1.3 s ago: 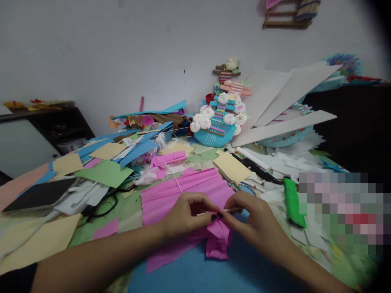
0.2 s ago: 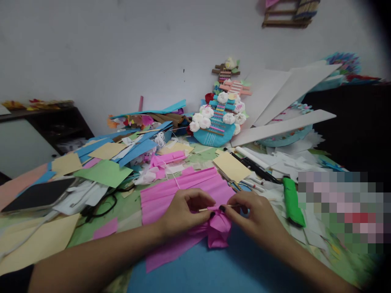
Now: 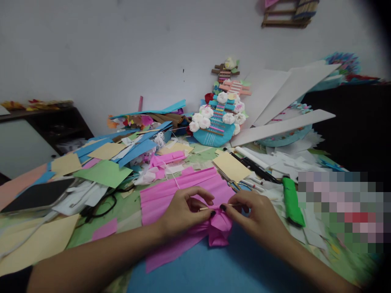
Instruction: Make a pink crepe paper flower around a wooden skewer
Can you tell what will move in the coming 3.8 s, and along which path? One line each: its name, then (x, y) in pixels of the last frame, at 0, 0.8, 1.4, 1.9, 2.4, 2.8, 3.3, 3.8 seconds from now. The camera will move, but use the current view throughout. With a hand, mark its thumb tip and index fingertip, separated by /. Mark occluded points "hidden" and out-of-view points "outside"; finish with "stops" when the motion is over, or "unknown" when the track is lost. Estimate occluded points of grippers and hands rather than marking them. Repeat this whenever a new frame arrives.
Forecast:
pink crepe paper flower: (218, 225) (218, 224) (217, 225) (217, 227) (217, 225) (215, 224) (215, 217) (214, 219)
left hand: (216, 213)/(213, 203) (218, 215)/(218, 204) (212, 218)/(219, 208) (213, 220)/(219, 211) (207, 218)/(218, 208) (208, 217)/(218, 211) (210, 215)/(217, 204) (209, 211)/(215, 206)
right hand: (225, 205)/(229, 216) (225, 209)/(226, 213) (225, 210)/(224, 213) (225, 209)/(224, 213) (227, 209)/(225, 211) stops

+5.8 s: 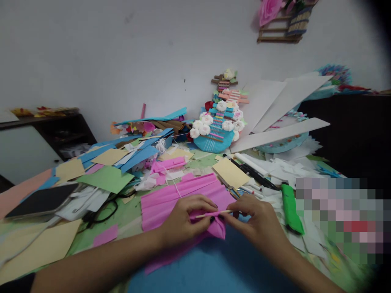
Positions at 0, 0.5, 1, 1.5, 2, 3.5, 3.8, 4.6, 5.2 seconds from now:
left hand: (213, 219)/(221, 217) (210, 219)/(218, 218) (210, 221)/(218, 218) (211, 223)/(218, 216) (209, 232)/(218, 214) stops

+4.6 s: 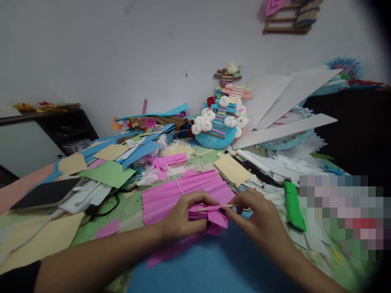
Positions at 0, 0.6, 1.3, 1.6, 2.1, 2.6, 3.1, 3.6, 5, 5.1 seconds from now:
pink crepe paper flower: (213, 218) (213, 218) (213, 218) (209, 205) (209, 205) (208, 222) (211, 213) (209, 208) stops
wooden skewer: (230, 206) (230, 206) (230, 206) (236, 196) (347, 75) (211, 184) (219, 185) (219, 189) (224, 199) (225, 200)
left hand: (212, 226)/(220, 209) (212, 226)/(220, 209) (213, 224)/(220, 209) (207, 207)/(209, 196) (212, 203)/(201, 187) (210, 225)/(207, 189) (213, 218)/(213, 193) (215, 212)/(209, 193) (205, 205)/(203, 195) (206, 207)/(206, 194)
right hand: (224, 207)/(230, 212) (224, 207)/(231, 211) (224, 207)/(231, 211) (249, 197)/(240, 201) (303, 59)/(294, 48) (204, 203)/(200, 197) (220, 205)/(216, 206) (222, 210)/(216, 209) (216, 205)/(211, 199) (217, 202)/(212, 199)

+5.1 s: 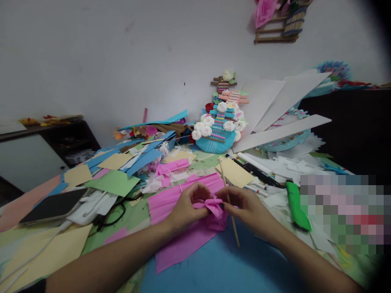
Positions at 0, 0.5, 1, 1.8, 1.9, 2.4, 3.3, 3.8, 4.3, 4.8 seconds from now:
wooden skewer: (230, 203) (230, 209) (236, 207) (234, 211) (233, 210) (231, 208) (228, 199) (225, 194) (231, 193) (229, 190)
left hand: (211, 211)/(211, 199) (213, 213)/(213, 204) (214, 214)/(217, 206) (213, 210)/(216, 207) (213, 210)/(216, 208) (212, 211)/(218, 208) (207, 203)/(213, 199) (202, 204)/(213, 188) (203, 214)/(216, 191) (207, 213)/(217, 196)
right hand: (221, 206)/(216, 203) (221, 204)/(213, 203) (224, 202)/(217, 204) (223, 203)/(216, 206) (223, 203)/(218, 207) (222, 203)/(219, 208) (223, 202)/(215, 197) (217, 214)/(212, 188) (221, 216)/(213, 191) (227, 204)/(214, 187)

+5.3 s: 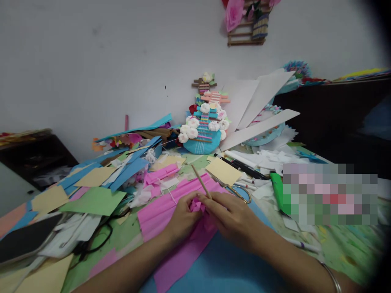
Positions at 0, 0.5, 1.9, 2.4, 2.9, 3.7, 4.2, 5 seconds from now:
pink crepe paper flower: (203, 215) (203, 213) (206, 209) (207, 213) (210, 220) (207, 217) (202, 214) (206, 213)
wooden skewer: (208, 195) (212, 188) (228, 177) (229, 188) stops
left hand: (205, 209)/(209, 201) (203, 205)/(206, 198) (204, 208)/(203, 197) (206, 211)/(203, 205) (208, 214)/(202, 212) (207, 212)/(202, 206) (201, 206)/(204, 200) (202, 207)/(206, 205)
right hand: (211, 210)/(199, 199) (212, 207)/(202, 200) (235, 189)/(219, 185) (212, 213)/(199, 207) (218, 214)/(209, 204) (214, 203)/(211, 205) (209, 213)/(202, 205) (214, 205)/(210, 206)

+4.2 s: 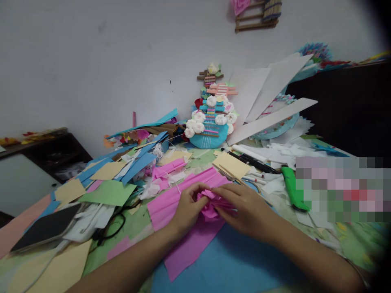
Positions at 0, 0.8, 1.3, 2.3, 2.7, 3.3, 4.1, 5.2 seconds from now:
pink crepe paper flower: (211, 206) (214, 205) (211, 193) (211, 205) (216, 208) (213, 206) (212, 204) (219, 219)
wooden skewer: (238, 180) (238, 180) (238, 180) (238, 180) (238, 180) (238, 180) (238, 180) (224, 189)
large pink crepe paper sheet: (176, 212) (176, 212) (176, 212) (176, 212) (176, 212) (196, 245) (201, 245) (201, 245)
left hand: (210, 199)/(212, 193) (210, 199)/(214, 197) (206, 191)/(204, 189) (205, 200)/(209, 187) (211, 204)/(214, 199) (216, 207)/(212, 209) (217, 202)/(213, 193) (223, 214)/(216, 203)
right hand: (219, 205)/(210, 197) (223, 197)/(219, 199) (220, 191)/(220, 181) (220, 197)/(213, 191) (222, 194)/(217, 192) (216, 203)/(210, 188) (238, 185)/(239, 185) (218, 204)/(226, 202)

